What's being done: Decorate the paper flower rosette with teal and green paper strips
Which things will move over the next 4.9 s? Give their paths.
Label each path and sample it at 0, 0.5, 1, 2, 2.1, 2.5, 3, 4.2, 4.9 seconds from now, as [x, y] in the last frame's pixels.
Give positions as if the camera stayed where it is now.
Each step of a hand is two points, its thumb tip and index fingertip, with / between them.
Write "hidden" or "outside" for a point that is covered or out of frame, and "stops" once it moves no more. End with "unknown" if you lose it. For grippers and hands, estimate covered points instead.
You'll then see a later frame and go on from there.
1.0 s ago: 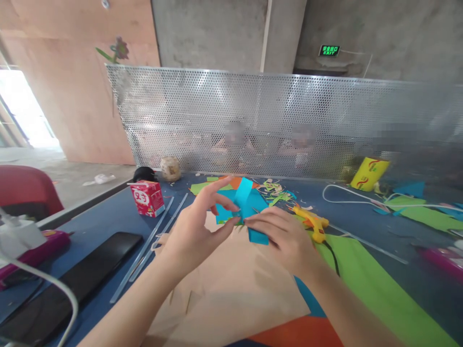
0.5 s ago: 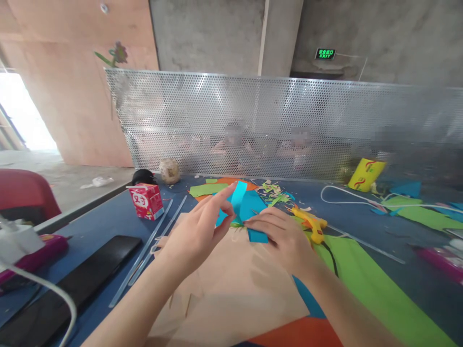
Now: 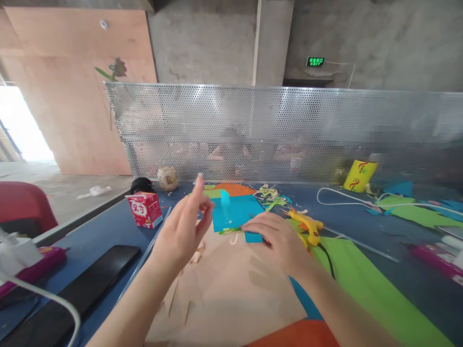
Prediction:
green and teal paper flower rosette: [233, 228] [239, 221] [239, 226] [266, 211] [264, 214] [252, 231] [250, 237] [263, 216] [258, 226]
left hand: [208, 210]/[204, 178] [225, 222]/[235, 203] [224, 224]/[238, 211] [267, 290]/[270, 294] [239, 236]/[241, 232] [233, 229]/[247, 212] [234, 234]/[253, 224] [140, 247]/[131, 235] [233, 209]/[239, 197]
right hand: [257, 234]/[242, 229] [262, 230]/[245, 224] [256, 235]/[240, 232] [275, 202]/[271, 201] [272, 206]/[266, 204] [259, 225]/[251, 223] [258, 231]/[248, 227] [270, 204]/[268, 206] [263, 214]/[262, 213]

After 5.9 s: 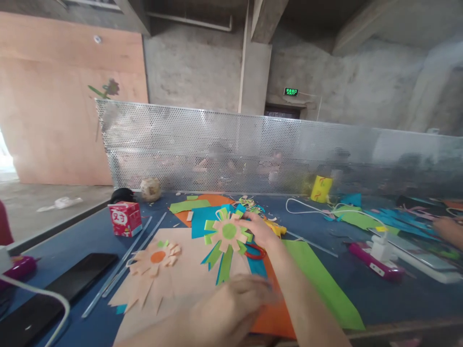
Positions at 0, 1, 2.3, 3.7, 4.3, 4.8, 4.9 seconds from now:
green and teal paper flower rosette: [229, 231] [217, 244] [221, 243] [212, 226] stops
left hand: [263, 315]/[283, 309] [208, 228]/[208, 224] [205, 226]/[206, 229] [201, 222]/[199, 218] [204, 224]/[203, 222] [201, 221]/[197, 221] [201, 221]/[198, 219]
right hand: [234, 220]/[233, 220] [222, 231]/[224, 230] [223, 229]/[223, 228] [229, 223]/[229, 218] stops

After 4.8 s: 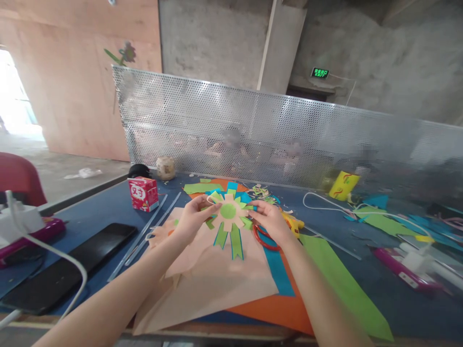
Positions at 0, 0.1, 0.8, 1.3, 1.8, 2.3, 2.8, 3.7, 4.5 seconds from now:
green and teal paper flower rosette: [228, 210] [229, 211] [228, 206] [234, 202] [243, 209] [250, 201] [240, 214] [232, 207] [224, 201]
yellow hot glue gun: [293, 223] [293, 223] [293, 223] [293, 223] [293, 223] [293, 223] [293, 223] [289, 220] [278, 201]
left hand: [221, 204]/[216, 204] [220, 204]/[216, 202] [218, 203]/[216, 202] [211, 210]/[218, 210] [216, 215]/[231, 217] [203, 192]/[219, 195] [231, 220]/[229, 201] [226, 211]/[225, 210] [220, 205]/[217, 209]
right hand: [247, 211]/[245, 205] [247, 210]/[246, 205] [248, 209]/[247, 204] [260, 207]/[254, 205] [246, 215]/[248, 202] [253, 204]/[260, 193] [243, 217]/[250, 198] [287, 226]/[292, 227] [270, 217]/[274, 214]

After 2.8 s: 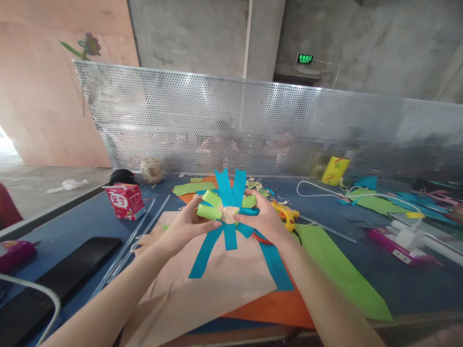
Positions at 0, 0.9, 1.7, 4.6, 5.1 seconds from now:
green and teal paper flower rosette: [230, 213] [221, 206] [211, 201] hidden hidden
yellow hot glue gun: [287, 214] [283, 213] [270, 195] [258, 214] [258, 215]
left hand: [220, 221]/[217, 200] [214, 212]/[214, 211] [207, 206]/[205, 211] unknown
right hand: [234, 216]/[239, 194] [282, 218]/[287, 218] [262, 213]/[267, 209] [254, 225]/[258, 213] [254, 225]/[259, 212]

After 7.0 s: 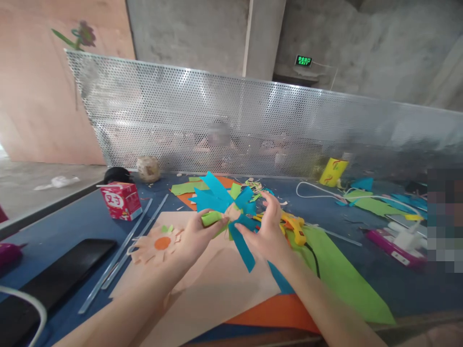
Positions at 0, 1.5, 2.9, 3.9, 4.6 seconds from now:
green and teal paper flower rosette: [232, 213] [235, 214] [227, 211] [236, 215] [234, 241]
left hand: [230, 218]/[224, 222] [233, 220]/[223, 225] [223, 215]/[220, 215] [205, 203]/[210, 193] [209, 207]/[213, 191]
right hand: [240, 222]/[260, 193] [237, 226]/[256, 197] [260, 213]/[252, 194] [245, 217]/[246, 217] [241, 238]/[240, 230]

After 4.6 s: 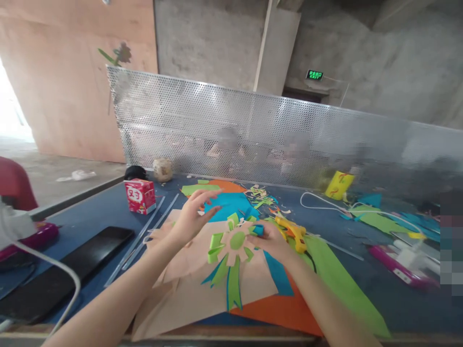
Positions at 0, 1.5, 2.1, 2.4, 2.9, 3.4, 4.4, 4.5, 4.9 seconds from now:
green and teal paper flower rosette: [237, 240] [236, 236] [234, 239] [234, 241] [243, 223] [240, 229] [221, 199] [219, 199] [225, 207]
yellow hot glue gun: [292, 229] [292, 229] [292, 229] [292, 229] [292, 229] [292, 229] [300, 202] [298, 199] [272, 208]
left hand: [218, 207]/[222, 193] [223, 220]/[226, 220] [223, 207]/[221, 219] [220, 206]/[225, 205] [214, 198]/[218, 194] [229, 220]/[228, 220] [213, 201]/[209, 201] [212, 201]/[208, 200] [220, 209]/[216, 207]
right hand: [244, 238]/[244, 231] [246, 233]/[247, 235] [244, 236]/[243, 233] [244, 237]/[244, 236] [257, 225]/[255, 221] [257, 236]/[248, 230] [294, 212]/[297, 215] [294, 203]/[293, 207] [263, 220]/[275, 220]

